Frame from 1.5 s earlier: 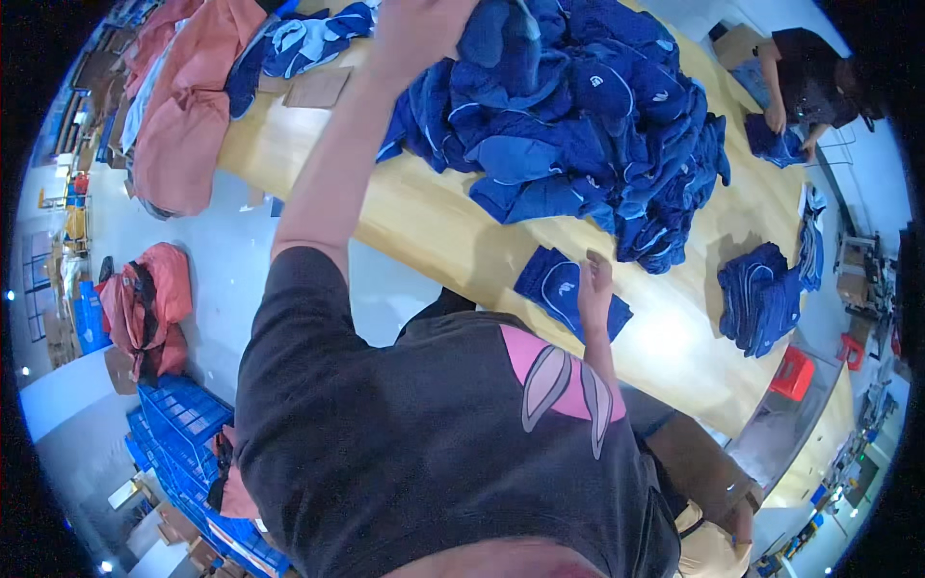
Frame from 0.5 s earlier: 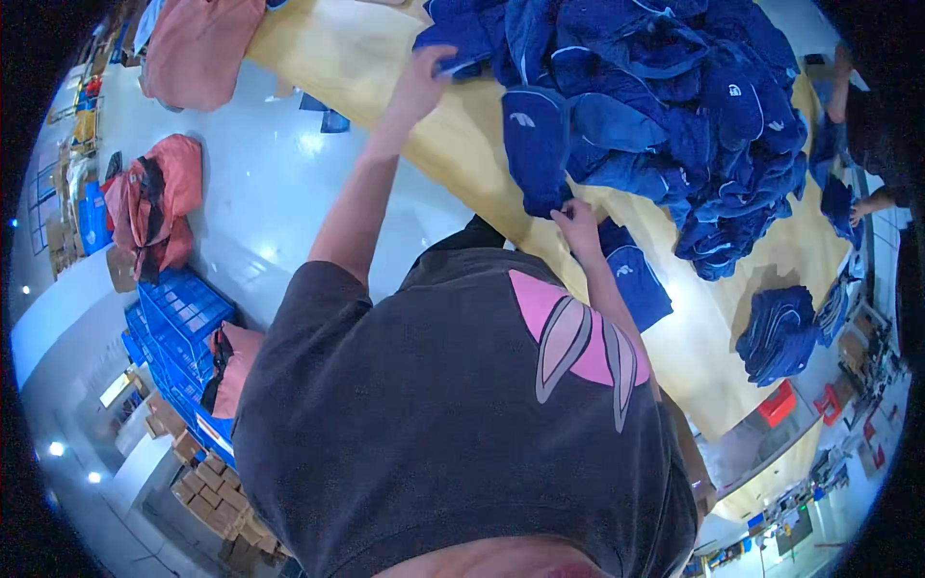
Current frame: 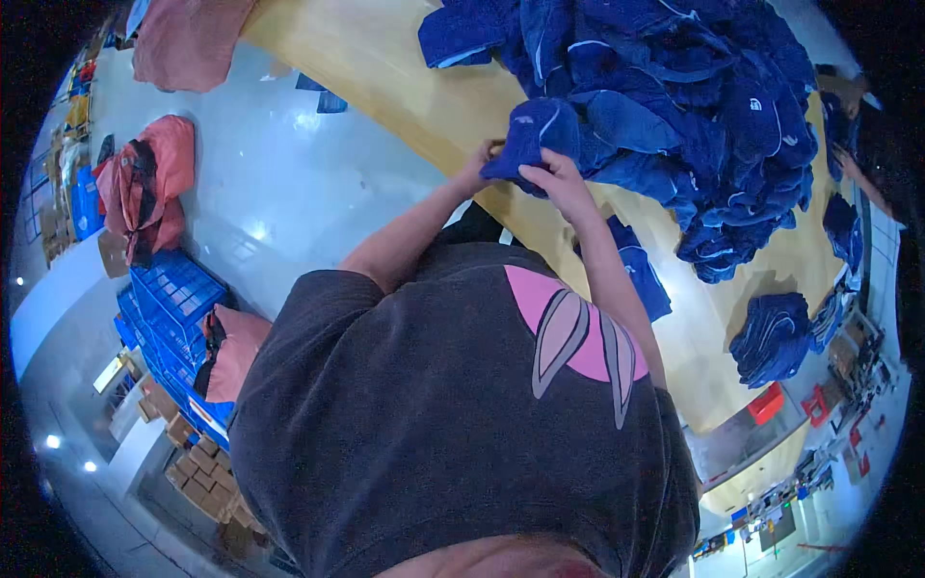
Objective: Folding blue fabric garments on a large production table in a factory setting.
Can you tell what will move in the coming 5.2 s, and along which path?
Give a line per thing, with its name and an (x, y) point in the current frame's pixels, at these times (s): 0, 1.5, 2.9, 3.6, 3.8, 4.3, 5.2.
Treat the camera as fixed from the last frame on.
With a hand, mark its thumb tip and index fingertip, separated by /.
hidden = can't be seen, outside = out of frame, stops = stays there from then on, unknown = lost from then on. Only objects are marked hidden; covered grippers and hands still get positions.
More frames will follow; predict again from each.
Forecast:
navy fabric piece with white logo and light blue lining: (532, 142) (533, 159) (525, 153) (633, 289) (629, 283) stops
navy fabric piece with white logo and piping: (629, 120) (629, 120) (629, 120) (629, 120) (629, 120) (632, 121) (506, 206)
left hand: (511, 161)/(514, 155) (426, 90)/(422, 82) (489, 129)/(490, 116) (609, 254)/(622, 232) (613, 286)/(640, 275) (623, 110)/(622, 79) (526, 170)/(550, 155)
right hand: (524, 170)/(523, 168) (646, 221)/(652, 198) (562, 176)/(569, 175) (653, 314)/(672, 320) (629, 285)/(655, 280) (648, 303)/(666, 297) (544, 216)/(538, 154)

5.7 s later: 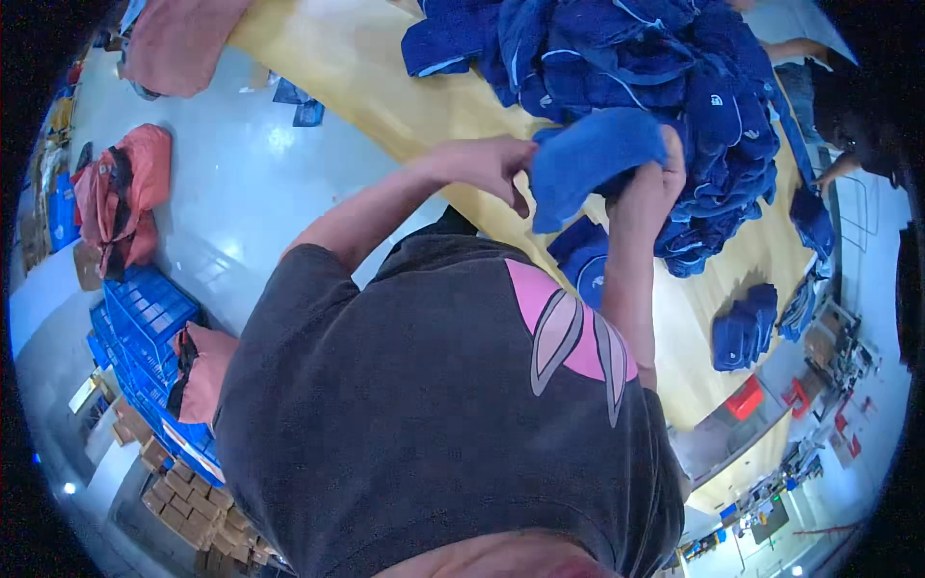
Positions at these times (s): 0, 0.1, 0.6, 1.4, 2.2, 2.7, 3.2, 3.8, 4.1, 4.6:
navy fabric piece with white logo and piping: (593, 156) (615, 164) (533, 153) (506, 161) (502, 160) (511, 169) (584, 238) (616, 293) (602, 280) (602, 280)
navy fabric piece with white logo and light blue lining: hidden hidden hidden hidden hidden hidden hidden hidden (538, 49) (526, 22)
left hand: (522, 205)/(538, 190) (543, 197)/(558, 184) (485, 115)/(487, 104) (447, 177)/(452, 162) (462, 135)/(455, 138) (486, 137)/(476, 136) (562, 188)/(551, 172) (597, 285)/(622, 266) (583, 285)/(605, 267) (514, 57)/(496, 55)
right hand: (636, 145)/(636, 135) (662, 148)/(665, 134) (577, 183)/(584, 168) (531, 222)/(536, 206) (553, 180)/(561, 173) (554, 182)/(564, 188) (622, 269)/(623, 273) (627, 311)/(652, 311) (603, 297)/(626, 287) (627, 295)/(640, 288)

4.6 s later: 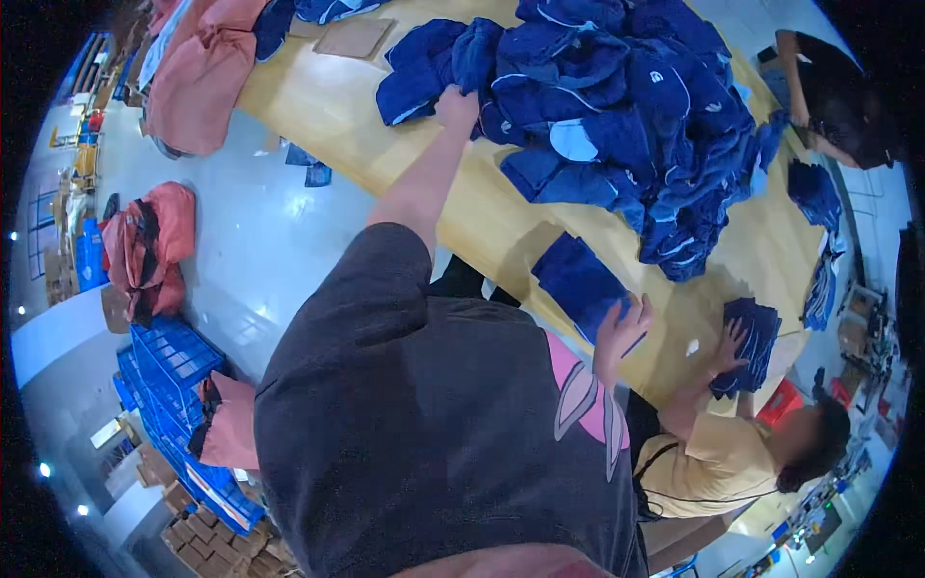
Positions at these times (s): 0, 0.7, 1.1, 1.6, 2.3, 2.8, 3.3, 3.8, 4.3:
navy fabric piece with white logo and light blue lining: (474, 58) (417, 136) (489, 179) (471, 196) (479, 209) (472, 180) (498, 189) (464, 172) (507, 195)
left hand: (475, 93)/(459, 95) (415, 86)/(437, 81) (474, 188)/(486, 188) (425, 180)/(425, 178) (463, 210)/(463, 199) (346, 171)/(350, 163) (427, 163)/(428, 142) (433, 199)/(437, 188) (439, 206)/(445, 186)
right hand: (620, 305)/(632, 295) (465, 185)/(471, 149) (519, 180)/(520, 175) (548, 232)/(554, 220) (551, 201)/(556, 193) (626, 239)/(629, 227) (609, 238)/(617, 229) (483, 165)/(484, 163) (596, 242)/(614, 230)

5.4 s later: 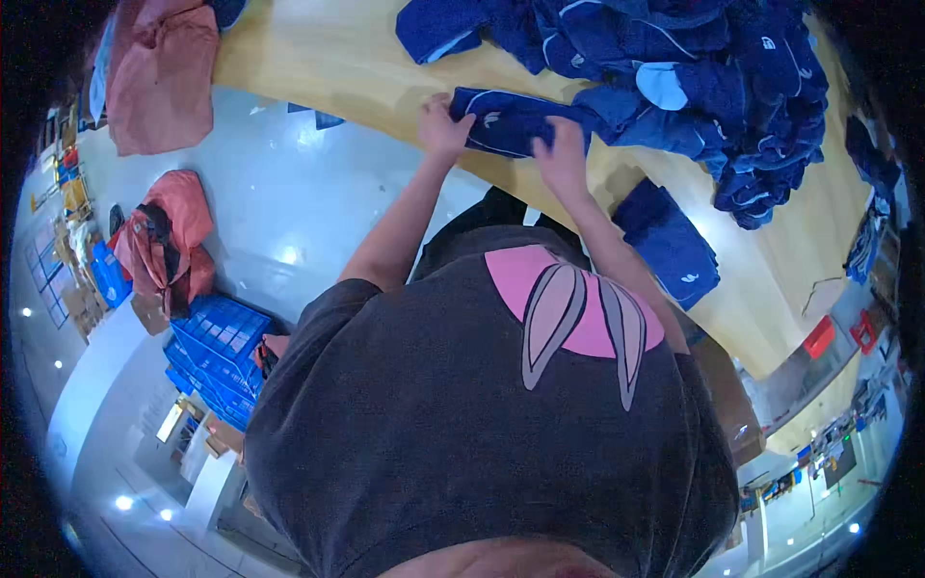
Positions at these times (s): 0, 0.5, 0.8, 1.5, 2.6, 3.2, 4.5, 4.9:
navy fabric piece with white logo and light blue lining: (517, 124) (540, 132) (677, 249) stops
navy fabric piece with white logo and light blue lining: hidden hidden hidden hidden outside (538, 65) (539, 146) (519, 145)
left hand: (464, 109)/(447, 103) (488, 111)/(482, 100) (640, 207)/(636, 181) (651, 252)/(677, 239) outside outside (546, 135)/(549, 129) (434, 99)/(436, 104)
right hand: (534, 144)/(548, 116) (589, 151)/(596, 146) (718, 290)/(724, 289) (672, 258)/(696, 248) (686, 231)/(690, 221) (560, 89)/(584, 48) (593, 159)/(593, 148) (631, 193)/(624, 189)

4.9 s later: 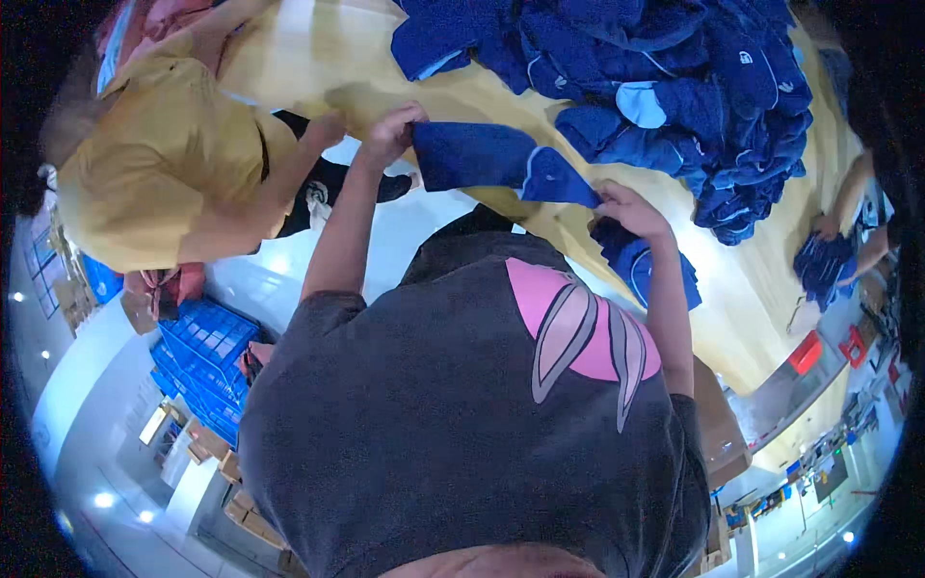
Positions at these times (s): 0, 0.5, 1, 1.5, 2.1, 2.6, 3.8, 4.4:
navy fabric piece with white logo and light blue lining: (499, 162) (507, 148) (550, 165) (555, 165) (516, 155) (516, 159) (651, 266) (651, 266)
left hand: (419, 116)/(421, 121) (495, 153)/(493, 140) (508, 153)/(507, 139) (525, 182)/(526, 168) (463, 139)/(453, 138) (464, 137)/(455, 126) (698, 475)/(722, 461) (634, 529)/(649, 511)
right hand: (608, 208)/(601, 204) (530, 151)/(544, 157) (648, 185)/(650, 177) (629, 198)/(634, 190) (521, 168)/(532, 147) (563, 170)/(564, 158) (636, 269)/(655, 252) (731, 151)/(757, 148)

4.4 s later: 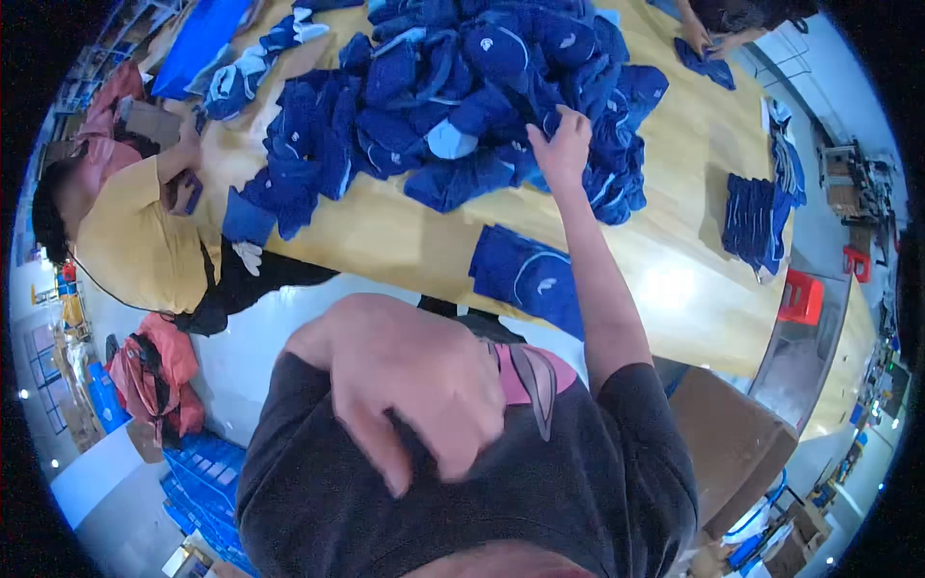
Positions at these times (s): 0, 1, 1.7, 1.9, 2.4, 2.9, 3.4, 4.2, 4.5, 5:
navy fabric piece with white badge and piping: (556, 116) (412, 194) (411, 224) (395, 211) (395, 256) (394, 255) (541, 298) (547, 287) (532, 279) (532, 279)
left hand: (416, 479)/(443, 459) (365, 169)/(387, 172) (385, 212)/(381, 200) (345, 212)/(342, 204) (353, 274)/(352, 257) (362, 254)/(366, 238) (468, 270)/(490, 238) (510, 264)/(517, 237) (521, 296)/(540, 270) (437, 144)/(420, 145)
right hand: (536, 129)/(558, 109) (424, 168)/(409, 163) (416, 236)/(431, 231) (437, 221)/(441, 205) (446, 253)/(446, 243) (414, 250)/(421, 249) (606, 311)/(618, 315) (594, 305)/(608, 294) (541, 283)/(559, 258) (565, 279)/(580, 260)

